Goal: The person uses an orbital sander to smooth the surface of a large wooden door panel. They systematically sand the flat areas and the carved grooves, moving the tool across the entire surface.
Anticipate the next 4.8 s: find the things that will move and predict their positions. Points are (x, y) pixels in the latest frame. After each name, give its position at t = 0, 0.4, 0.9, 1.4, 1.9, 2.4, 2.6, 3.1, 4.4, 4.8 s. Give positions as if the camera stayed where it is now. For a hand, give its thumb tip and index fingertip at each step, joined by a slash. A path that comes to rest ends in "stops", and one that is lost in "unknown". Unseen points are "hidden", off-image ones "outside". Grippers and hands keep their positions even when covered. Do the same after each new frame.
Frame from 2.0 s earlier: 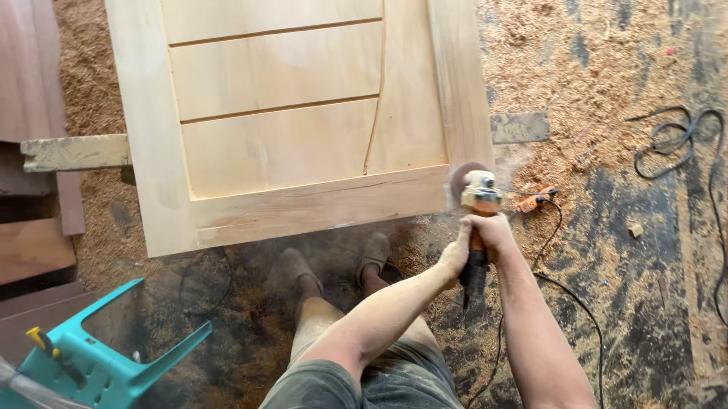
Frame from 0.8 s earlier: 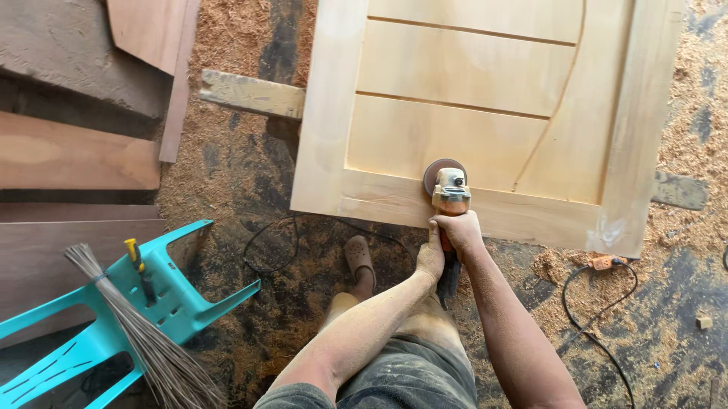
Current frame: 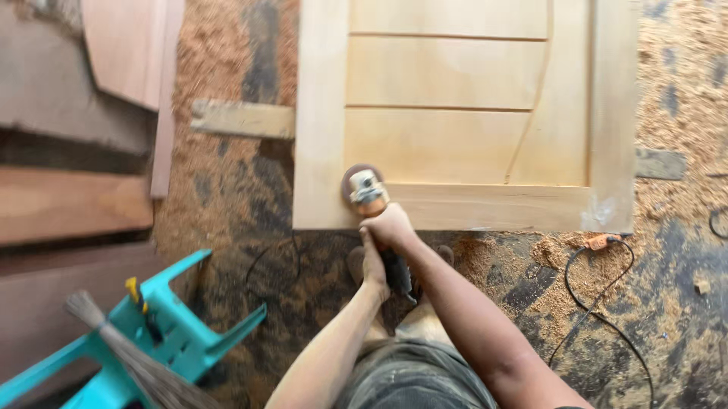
orange and black disc sander with cord: (373, 210) (419, 218) (496, 223) (562, 231) (601, 236) (525, 228) (504, 231) (431, 227) (605, 241) (586, 221)
left hand: (360, 230)/(394, 238) (405, 239)/(427, 240) (481, 239)/(498, 255) (547, 246)/(556, 270) (586, 247)/(584, 279) (509, 242)/(515, 270) (489, 245)/(497, 271) (414, 246)/(440, 264) (592, 248)/(597, 281) (574, 235)/(578, 266)
right hand: (363, 225)/(371, 225) (415, 235)/(425, 231) (495, 237)/(502, 237) (557, 239)/(558, 239) (587, 241)/(586, 243) (511, 236)/(514, 237) (490, 239)/(492, 240) (415, 240)/(421, 239) (587, 246)/(588, 246) (570, 229)/(571, 230)

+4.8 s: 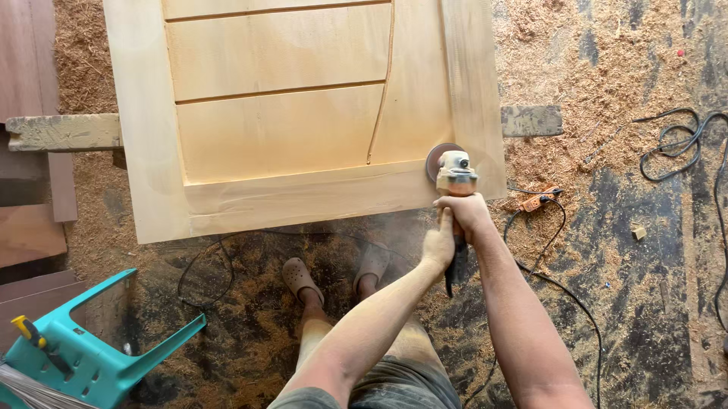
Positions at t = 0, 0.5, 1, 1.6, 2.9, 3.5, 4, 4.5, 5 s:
orange and black disc sander with cord: (456, 193) (369, 195) (477, 193) (370, 191) (439, 213) (314, 229) (373, 226) (468, 231) (391, 231)
left hand: (446, 209)/(460, 240) (364, 222)/(391, 229) (465, 210)/(475, 238) (363, 214)/(387, 234) (427, 234)/(442, 262) (315, 253)/(348, 250) (363, 249)/(388, 261) (456, 249)/(462, 278) (378, 250)/(397, 268)
right hand: (439, 204)/(442, 205) (360, 217)/(370, 213) (455, 204)/(457, 203) (350, 206)/(359, 208) (419, 226)/(424, 222) (305, 252)/(321, 243) (354, 246)/(361, 237) (449, 240)/(452, 239) (369, 244)/(373, 243)

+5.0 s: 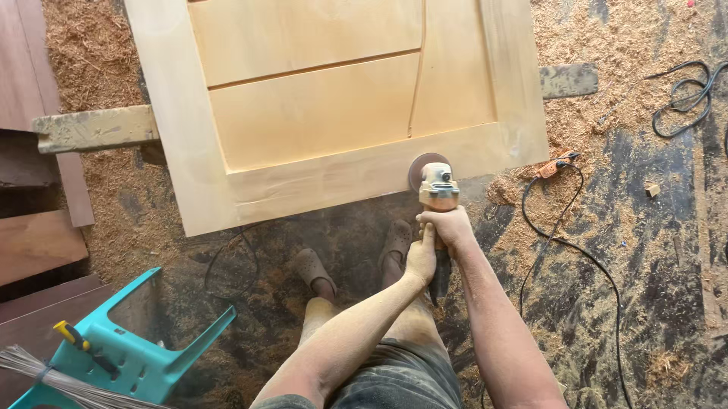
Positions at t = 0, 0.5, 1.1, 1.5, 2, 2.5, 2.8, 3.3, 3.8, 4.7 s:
orange and black disc sander with cord: (439, 203) (350, 218) (512, 200) (462, 196) (391, 208) (326, 217) (289, 224) (269, 229) (312, 214) (248, 222)
left hand: (428, 224)/(444, 241) (344, 246)/(374, 247) (501, 217)/(509, 247) (451, 213)/(464, 236) (383, 224)/(399, 244) (319, 237)/(346, 257) (282, 243)/(317, 259) (262, 258)/(304, 257) (304, 232)/(332, 254) (236, 245)/(278, 259)
right hand: (421, 218)/(424, 217) (340, 239)/(352, 234) (495, 211)/(498, 206) (445, 207)/(447, 207) (370, 222)/(374, 220) (301, 236)/(308, 234) (267, 242)/(275, 240) (256, 256)/(269, 244) (286, 229)/(291, 229) (226, 244)/(238, 238)

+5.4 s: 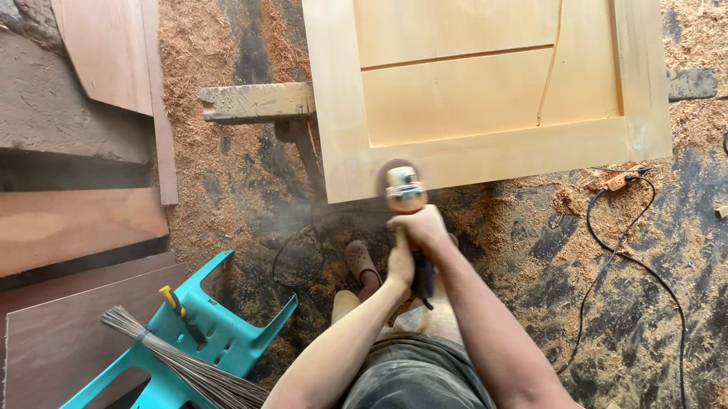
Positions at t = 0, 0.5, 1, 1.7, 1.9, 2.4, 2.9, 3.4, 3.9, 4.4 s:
orange and black disc sander with cord: (408, 206) (422, 211) (445, 223) (388, 215) (361, 225) (433, 217) (439, 204) (609, 180) (646, 151) (503, 156)
left hand: (394, 227)/(423, 242) (406, 231)/(433, 254) (432, 244)/(461, 266) (377, 240)/(406, 255) (359, 247)/(390, 249) (424, 235)/(440, 257) (434, 227)/(455, 226) (592, 192)/(596, 224) (635, 165)/(631, 198) (495, 177)/(511, 197)
right hand: (391, 223)/(400, 219) (402, 224)/(409, 224) (430, 238)/(436, 233) (375, 234)/(382, 227) (355, 245)/(365, 237) (415, 232)/(420, 229) (436, 225)/(442, 220) (593, 187)/(592, 185) (629, 160)/(627, 161) (490, 171)/(494, 171)

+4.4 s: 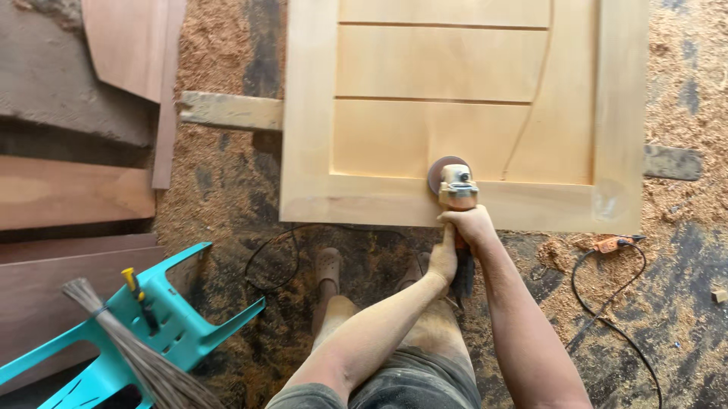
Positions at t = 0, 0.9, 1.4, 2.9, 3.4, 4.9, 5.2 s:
orange and black disc sander with cord: (460, 204) (366, 215) (330, 235) (404, 272) (574, 277) (675, 292) outside
left hand: (448, 224)/(466, 246) (354, 234)/(376, 262) (313, 254)/(342, 278) (405, 313)/(413, 303) (561, 311)/(564, 307) (620, 344)/(610, 333) (673, 346)/(663, 328)
right hand: (441, 217)/(447, 218) (342, 228)/(347, 228) (306, 250)/(315, 250) (392, 283)/(404, 272) (558, 282)/(560, 276) (676, 285)/(676, 269) outside

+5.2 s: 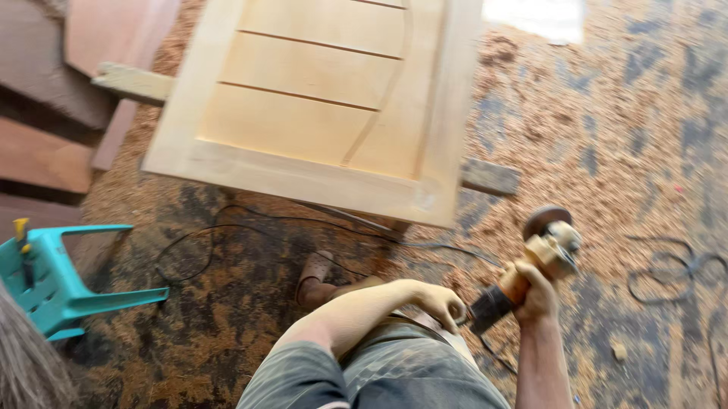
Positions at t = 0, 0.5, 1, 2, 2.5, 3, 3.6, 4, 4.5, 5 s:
orange and black disc sander with cord: (523, 276) (616, 227) (576, 132) (497, 103) (493, 67) (459, 165) (473, 156) (463, 181) (497, 64) (482, 107)
left hand: (458, 333)/(462, 322) (407, 288)/(406, 283) (394, 308)/(385, 304) (526, 120)/(543, 129) (497, 82)/(519, 80) (479, 174)/(491, 164) (485, 174)/(502, 165) (480, 191)/(493, 176) (500, 76)/(528, 75) (484, 121)/(511, 112)
right hand: (519, 265)/(530, 252) (611, 223)/(606, 207) (571, 129)/(562, 118) (513, 112)/(507, 113) (497, 78)/(493, 80) (475, 177)/(471, 172) (481, 171)/(477, 167) (483, 189)/(475, 182) (495, 74)/(491, 73) (482, 121)/(480, 118)

